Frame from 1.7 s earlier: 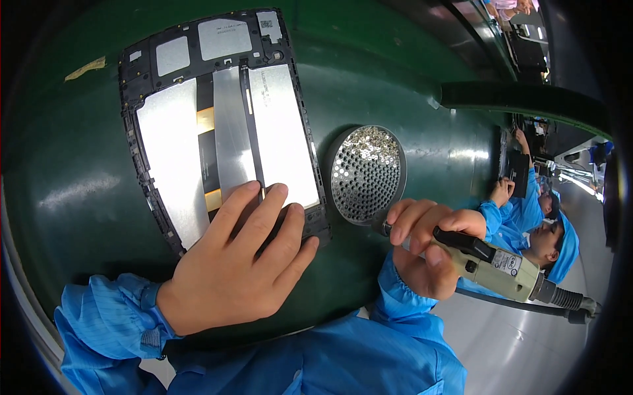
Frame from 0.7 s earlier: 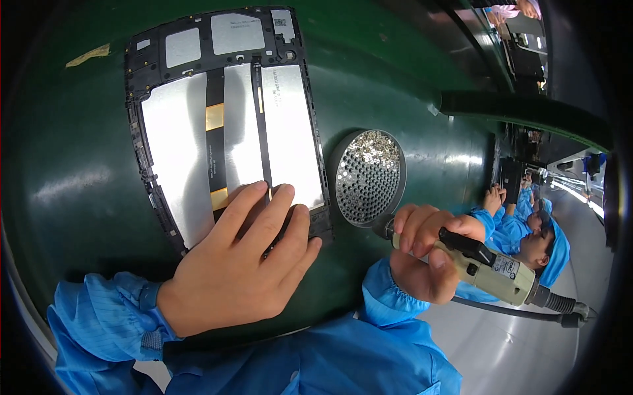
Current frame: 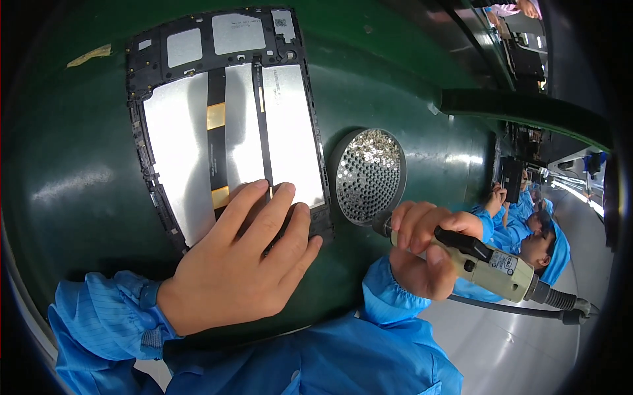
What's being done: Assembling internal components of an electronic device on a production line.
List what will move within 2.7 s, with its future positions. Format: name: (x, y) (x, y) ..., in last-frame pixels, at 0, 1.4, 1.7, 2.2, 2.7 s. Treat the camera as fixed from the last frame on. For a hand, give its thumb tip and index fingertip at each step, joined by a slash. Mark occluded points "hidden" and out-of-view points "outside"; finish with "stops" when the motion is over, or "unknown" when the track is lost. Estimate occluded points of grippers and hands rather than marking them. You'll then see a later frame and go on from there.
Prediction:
pale green electric screwdriver: (487, 265) (467, 313) (494, 283) (482, 267) (490, 292)
left hand: (288, 255)/(307, 242) (293, 255)/(304, 240) (290, 255)/(306, 239) (287, 257)/(306, 241) (277, 268)/(288, 254)
right hand: (433, 257)/(457, 216) (391, 306)/(435, 271) (454, 279)/(478, 240) (433, 261)/(451, 227) (448, 286)/(475, 254)

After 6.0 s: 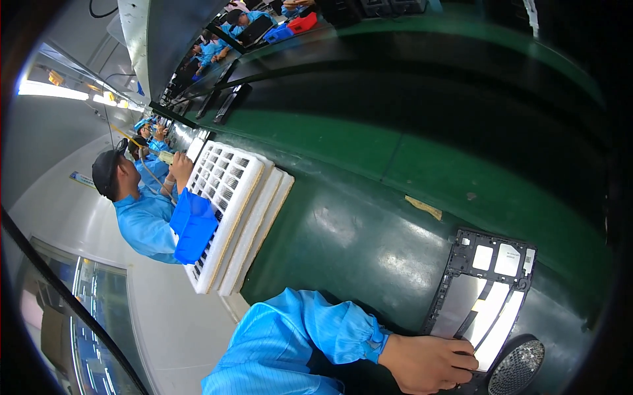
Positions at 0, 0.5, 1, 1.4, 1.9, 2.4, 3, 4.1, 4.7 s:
open tablet chassis with silver panels: (482, 301) (483, 305) (507, 170) (508, 155) (508, 155) (496, 148) (488, 143) (430, 145) (430, 145)
left hand: (443, 393)/(452, 382) outside/(456, 383) (488, 233)/(508, 219) (483, 239)/(493, 233) (485, 250)/(494, 244) (473, 200)/(476, 183) (466, 198)/(463, 194) (457, 206)/(456, 184) (489, 319)/(506, 297)

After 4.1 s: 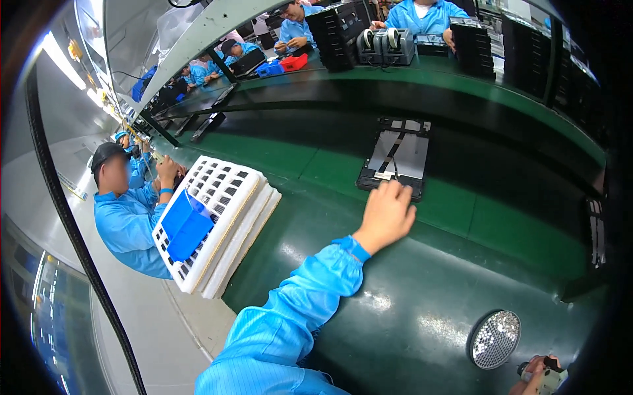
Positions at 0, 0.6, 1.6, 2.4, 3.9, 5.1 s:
open tablet chassis with silver panels: (596, 232) (596, 232) (596, 232) (596, 232) (596, 232) (558, 222)
pale green electric screwdriver: (549, 377) (552, 369) (558, 363) (542, 354) hidden (548, 374)
left hand: (413, 212)/(411, 194) (455, 302)/(466, 280) (444, 292)/(459, 274) (444, 294)/(459, 276) (473, 359)/(515, 310) (540, 245)/(557, 231)
right hand: (543, 364)/(542, 364) (539, 357)/(550, 351) (540, 350)/(557, 333) (519, 341)/(538, 322) (538, 365)/(555, 351) (536, 361)/(551, 354)

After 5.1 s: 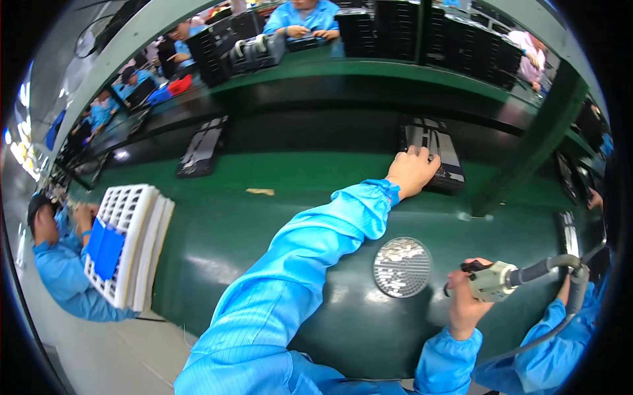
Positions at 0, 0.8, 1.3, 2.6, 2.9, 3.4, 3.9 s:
open tablet chassis with silver panels: (432, 153) (317, 240) (316, 242) (323, 238) stops
pale green electric screwdriver: (487, 281) (487, 289) (485, 290) (487, 290) (481, 291) (418, 290) (377, 273)
left hand: (420, 179)/(434, 160) (296, 306)/(308, 277) (295, 289)/(309, 275) (330, 308)/(335, 299) (328, 307)/(332, 297) (342, 303)/(356, 290) (340, 302)/(347, 292)
right hand: (459, 274)/(475, 262) (457, 280)/(470, 264) (454, 281)/(466, 262) (453, 280)/(466, 260) (452, 283)/(464, 262) (394, 296)/(415, 266) (369, 287)/(376, 258)

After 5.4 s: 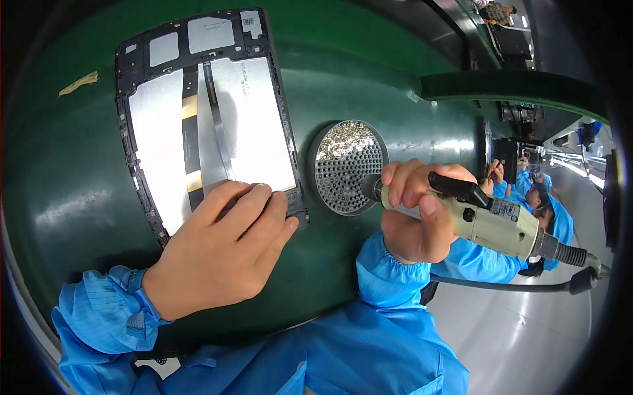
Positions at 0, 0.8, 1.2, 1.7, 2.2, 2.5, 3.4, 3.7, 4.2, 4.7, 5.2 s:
open tablet chassis with silver panels: (209, 123) (209, 123) (209, 123) (201, 133) (199, 133) (199, 133) (215, 137) (219, 136) (214, 131) outside outside
pale green electric screwdriver: (480, 219) (474, 212) (467, 327) (420, 349) (405, 342) (419, 335) (476, 237) (477, 236) (482, 225) (456, 189) (455, 186)
left hand: (263, 240)/(286, 221) (262, 239)/(281, 212) (261, 245)/(273, 194) (264, 243)/(264, 195) (270, 241)/(268, 202) (267, 240)/(262, 228) (243, 243)/(257, 232) (242, 242)/(253, 235) (227, 250)/(244, 234) (183, 63)/(200, 32) (183, 62)/(187, 41)
right hand: (431, 205)/(454, 165) (422, 199)/(448, 158) (411, 318)/(446, 268) (345, 325)/(373, 268) (330, 314)/(352, 262) (318, 300)/(347, 258) (443, 220)/(463, 194) (442, 220)/(463, 193) (454, 210)/(469, 186) (437, 176)/(445, 159) (434, 173)/(441, 156)

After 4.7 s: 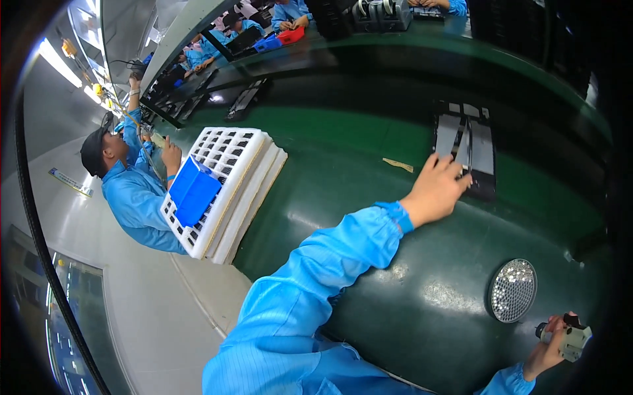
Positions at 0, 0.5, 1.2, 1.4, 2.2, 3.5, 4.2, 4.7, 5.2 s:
open tablet chassis with silver panels: (463, 148) (453, 129) (447, 128) stops
pale green electric screwdriver: (569, 338) (569, 337) hidden (573, 332) (572, 326) (570, 336) hidden (574, 324) (574, 327)
left hand: (457, 193)/(468, 179) (456, 192)/(461, 181) (469, 210)/(455, 204) (458, 198)/(454, 193) (490, 316)/(533, 259) (477, 311)/(514, 268) (485, 311)/(520, 263) (475, 311)/(511, 262) (476, 312)/(512, 263)

